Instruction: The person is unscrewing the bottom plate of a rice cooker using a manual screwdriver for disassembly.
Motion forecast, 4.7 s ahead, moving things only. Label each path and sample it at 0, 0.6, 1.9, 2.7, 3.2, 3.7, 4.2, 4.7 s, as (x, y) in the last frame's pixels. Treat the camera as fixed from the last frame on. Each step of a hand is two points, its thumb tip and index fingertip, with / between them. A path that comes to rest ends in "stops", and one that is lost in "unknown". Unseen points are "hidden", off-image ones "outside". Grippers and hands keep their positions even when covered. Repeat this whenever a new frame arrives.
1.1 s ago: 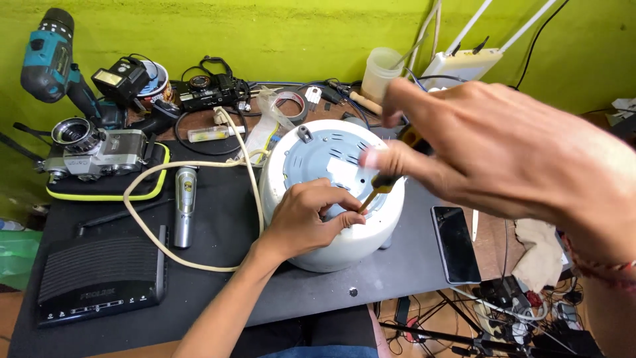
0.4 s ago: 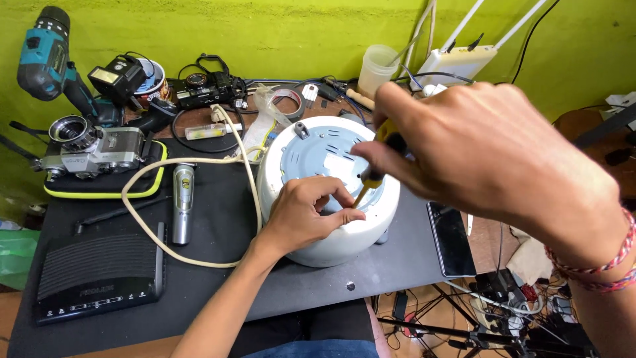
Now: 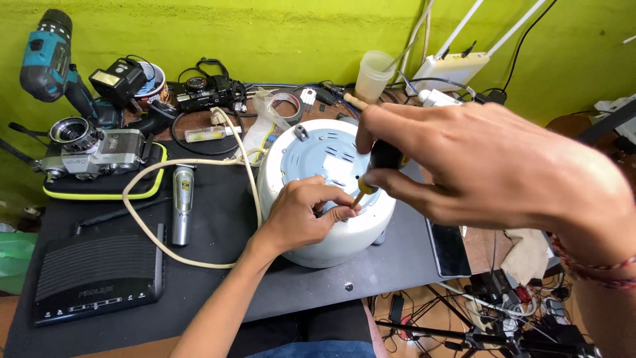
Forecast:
yellow and black screwdriver: (374, 177) (381, 179) (391, 163) (460, 144) (511, 155) (504, 188) (494, 196) (461, 180)
left hand: (356, 213)/(354, 211) (358, 214)/(359, 207) (355, 212)/(356, 203) (340, 199)/(350, 190) (344, 189)/(349, 191) (336, 187)/(338, 189) (335, 188)/(337, 191) (343, 191)/(347, 193)
right hand: (366, 182)/(379, 158) (402, 183)/(375, 176) (375, 177)/(392, 130) (452, 154)/(478, 93) (498, 155)/(538, 118) (493, 179)/(530, 161) (479, 190)/(505, 175) (454, 183)/(472, 178)

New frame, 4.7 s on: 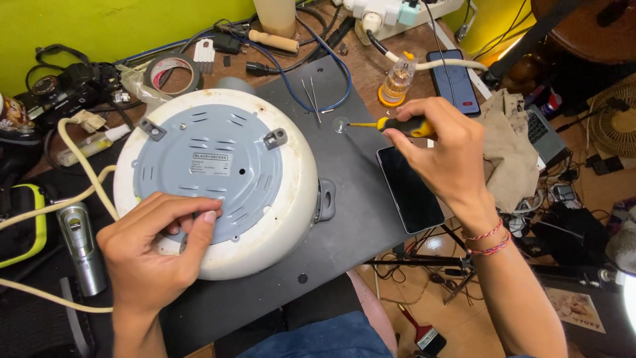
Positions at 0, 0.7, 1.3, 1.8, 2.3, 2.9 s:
yellow and black screwdriver: (391, 125) (359, 137) (312, 197) stops
left hand: (208, 207)/(216, 207) (206, 211)/(217, 209) (168, 208)/(183, 202) (132, 157)/(127, 125) (142, 144)/(153, 122) (132, 146)/(140, 121)
right hand: (386, 130)/(404, 118) (351, 161)/(356, 161) (289, 145)/(293, 145) (262, 151)/(256, 137) (271, 143)/(258, 130) (266, 140)/(255, 130)

